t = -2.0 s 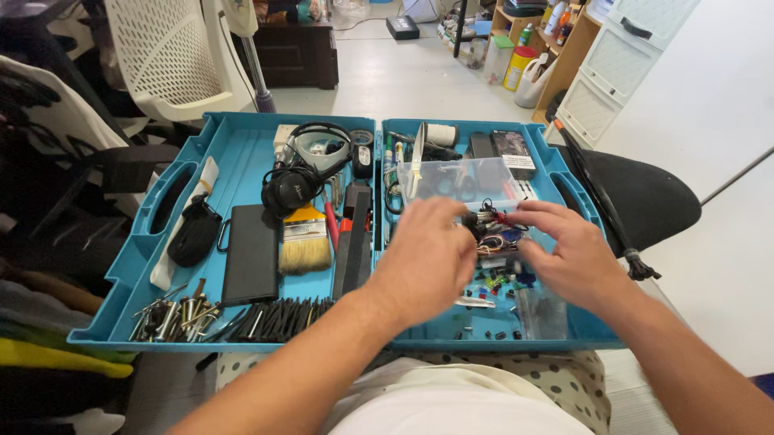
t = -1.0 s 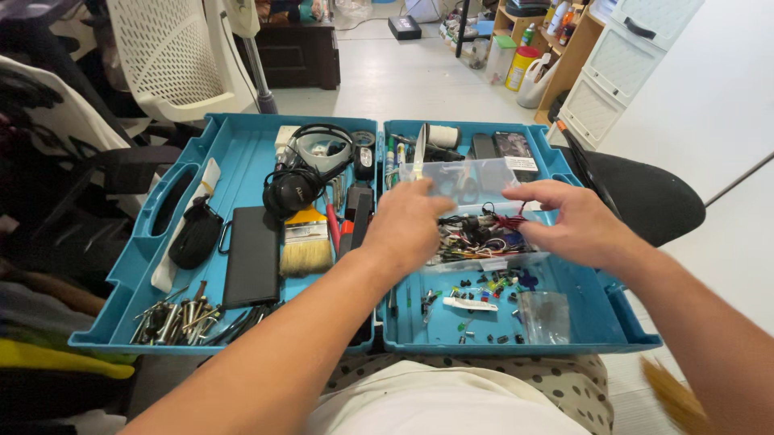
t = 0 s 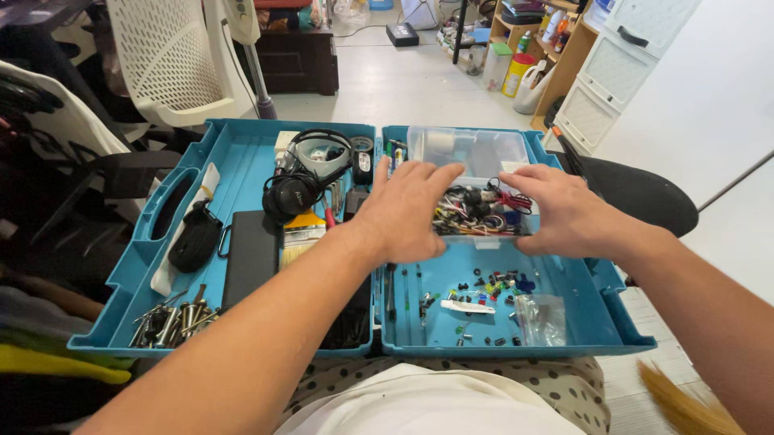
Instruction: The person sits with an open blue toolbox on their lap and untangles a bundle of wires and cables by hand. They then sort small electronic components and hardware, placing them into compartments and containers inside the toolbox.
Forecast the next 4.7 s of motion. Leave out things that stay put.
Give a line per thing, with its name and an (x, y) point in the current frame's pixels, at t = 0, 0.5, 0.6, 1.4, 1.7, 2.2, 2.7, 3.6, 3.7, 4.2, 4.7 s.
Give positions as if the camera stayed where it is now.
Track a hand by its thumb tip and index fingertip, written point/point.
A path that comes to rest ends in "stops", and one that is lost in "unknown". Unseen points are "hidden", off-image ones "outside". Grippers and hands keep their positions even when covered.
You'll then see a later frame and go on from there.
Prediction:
small clear zip bag: (542, 320) (542, 320) (542, 320) (578, 324) hidden hidden hidden (606, 309) stops
left hand: (437, 247)/(455, 165) (442, 249)/(442, 235) (445, 262)/(443, 253) (451, 303)/(450, 300) (432, 246)/(425, 246) (404, 196)/(411, 197) (420, 221)/(436, 212) (440, 302)/(439, 295) (443, 302)/(440, 294) (452, 300)/(451, 298) (460, 298)/(452, 296)
right hand: (518, 246)/(500, 175) (550, 271)/(545, 257) (565, 302)/(551, 282) (562, 307)/(563, 270) (513, 294)/(517, 273) (471, 240)/(474, 220) (463, 231)/(464, 204) (489, 309)/(487, 295) (491, 309)/(491, 288) (489, 311)/(494, 301) (507, 316)/(510, 294)

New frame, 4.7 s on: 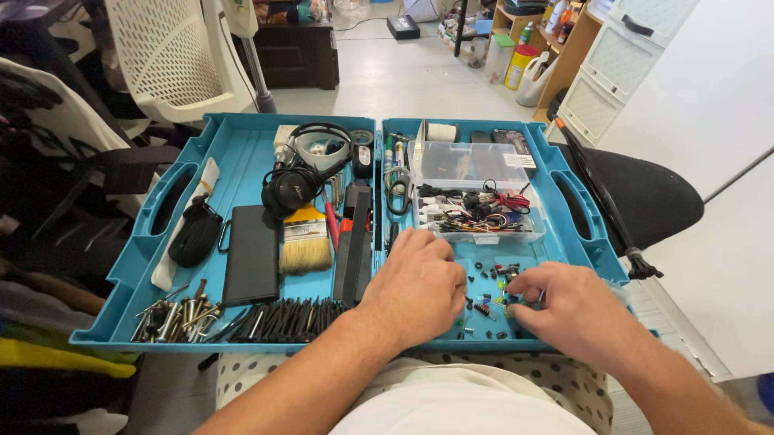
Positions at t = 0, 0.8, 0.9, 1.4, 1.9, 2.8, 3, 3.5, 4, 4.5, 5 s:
small blue plastic component: (528, 279) (528, 279) (528, 276) (533, 264) (531, 215) hidden hidden hidden hidden hidden hidden
left hand: (461, 290)/(453, 289) (512, 203)/(509, 201) (513, 205)/(512, 198) (481, 270)/(485, 264) (474, 270)/(479, 266) (473, 273)/(473, 271) (478, 276)/(476, 276) (476, 285)/(482, 278) (480, 283)/(478, 279) (480, 277)/(476, 277) (521, 211)/(507, 210)
right hand: (508, 308)/(511, 287) (533, 289)/(543, 278) (531, 288)/(540, 276) (534, 267)/(542, 262) (529, 215)/(535, 204) (504, 282)/(510, 274) (508, 282)/(518, 274) (506, 285)/(503, 272) (509, 280)/(510, 272) (536, 220)/(544, 199) (531, 280)/(532, 268)

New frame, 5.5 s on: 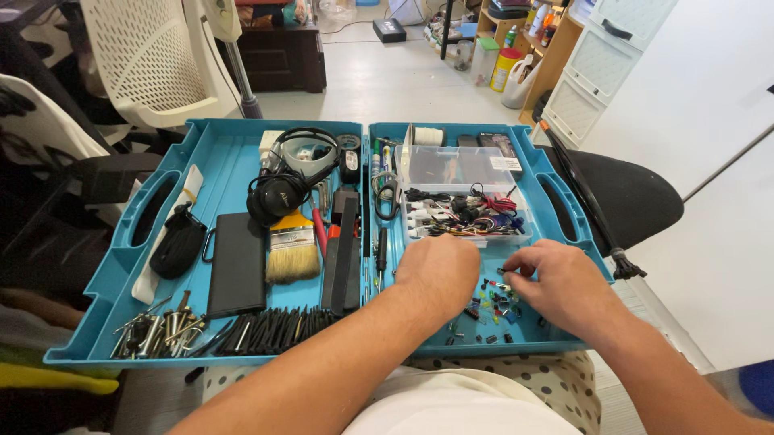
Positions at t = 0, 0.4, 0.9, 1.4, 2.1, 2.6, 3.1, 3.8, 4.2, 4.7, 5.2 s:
left hand: (460, 272)/(459, 276) (468, 278)/(467, 273) (499, 217)/(488, 219) (470, 281)/(475, 279) (474, 291)/(490, 288) (476, 310)/(477, 300) (478, 317)/(467, 302) (491, 253)/(492, 230) (514, 221)/(514, 220) (508, 272)/(511, 270) (497, 215)/(499, 217)
right hand: (507, 277)/(506, 267) (504, 274)/(509, 264) (508, 269)/(512, 264) (517, 215)/(523, 202) (521, 309)/(522, 297) (530, 325)/(531, 313) (528, 308)/(530, 300) (531, 239)/(534, 226) (552, 303)/(553, 287) (546, 294)/(551, 287) (520, 286)/(518, 276)

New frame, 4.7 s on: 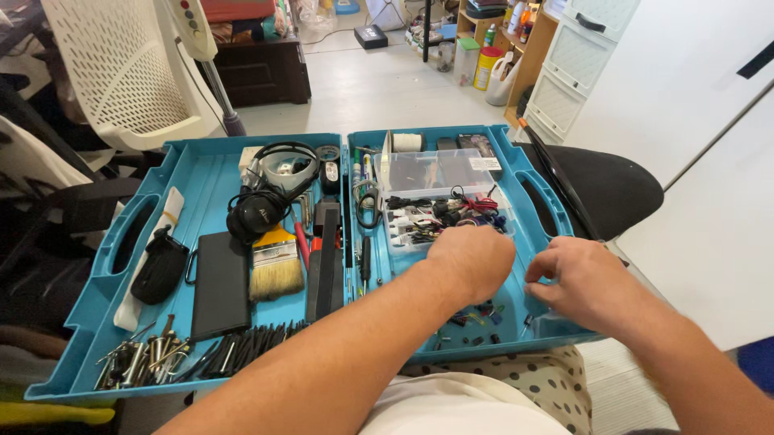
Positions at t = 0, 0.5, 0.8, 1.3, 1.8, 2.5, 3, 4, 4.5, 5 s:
small clear zip bag: (554, 325) (554, 325) (554, 325) (554, 325) (554, 325) (554, 325) (494, 296) (398, 275) (399, 277) (407, 273)
left hand: (487, 272)/(491, 269) (471, 216)/(474, 218) (461, 238)/(458, 236) (452, 250)/(450, 240) (450, 256)/(450, 246) (452, 260)/(456, 247) (501, 266)/(476, 231) (420, 281)/(422, 274) (425, 292)/(421, 292) (421, 284)/(421, 279)
right hand: (526, 290)/(531, 283) (500, 285)/(498, 274) (497, 283)/(495, 274) (504, 224)/(508, 217) (516, 278)/(508, 266) (513, 249)/(514, 232) (513, 259)/(517, 261) (451, 303)/(438, 284) (452, 293)/(437, 271) (438, 271)/(428, 272)

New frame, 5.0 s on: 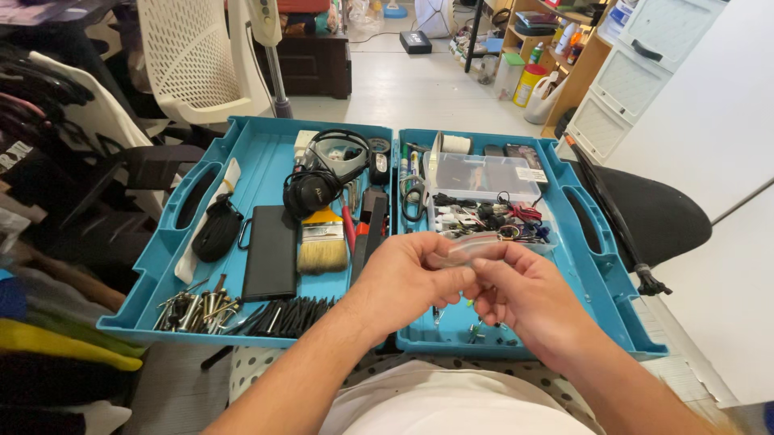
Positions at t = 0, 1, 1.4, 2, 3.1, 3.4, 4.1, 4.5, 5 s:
small clear zip bag: (473, 250) (322, 280) (331, 285) (321, 283) stops
left hand: (469, 270)/(466, 266) (296, 279)/(303, 273) (313, 277)/(324, 261) (441, 293)/(445, 291) (432, 302)/(427, 291) (472, 255)/(464, 254) (496, 248)/(495, 246) (492, 256)/(494, 252) (495, 274)/(509, 276)
right hand: (482, 261)/(471, 262) (375, 266)/(374, 262) (458, 254)/(461, 255) (472, 304)/(463, 293) (530, 223)/(533, 214) (548, 263)/(548, 252) (519, 293)/(523, 290) (549, 244)/(551, 239) (533, 270)/(537, 264)

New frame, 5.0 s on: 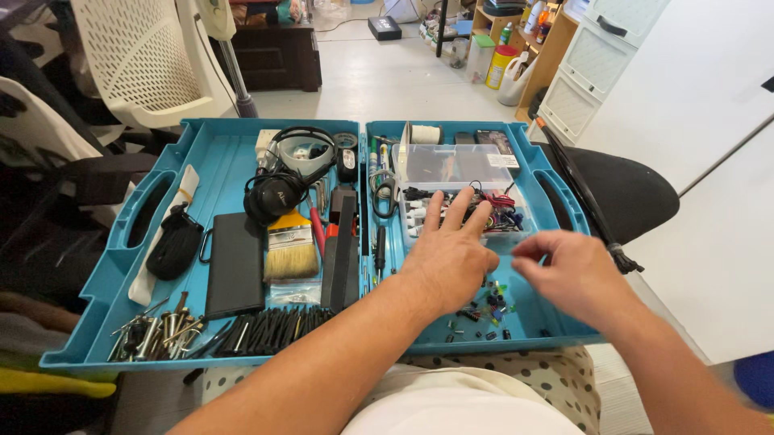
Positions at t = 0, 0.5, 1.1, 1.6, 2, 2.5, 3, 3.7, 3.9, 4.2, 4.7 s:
left hand: (475, 271)/(489, 271) (476, 227)/(480, 216) (476, 281)/(489, 277) (487, 235)/(481, 230) (477, 219)/(479, 206) (455, 264)/(463, 257) (448, 286)/(454, 277) (486, 217)/(484, 211) (468, 253)/(474, 240) (466, 260)/(471, 242) (461, 259)/(469, 245)
right hand: (513, 263)/(518, 256) (499, 291)/(503, 284) (509, 280)/(515, 280) (514, 267)/(524, 272) (507, 255)/(519, 256) (492, 260)/(497, 256) (486, 291)/(490, 284) (507, 291)/(507, 280) (500, 295)/(492, 278) (498, 291)/(500, 283) (511, 207)/(512, 203)

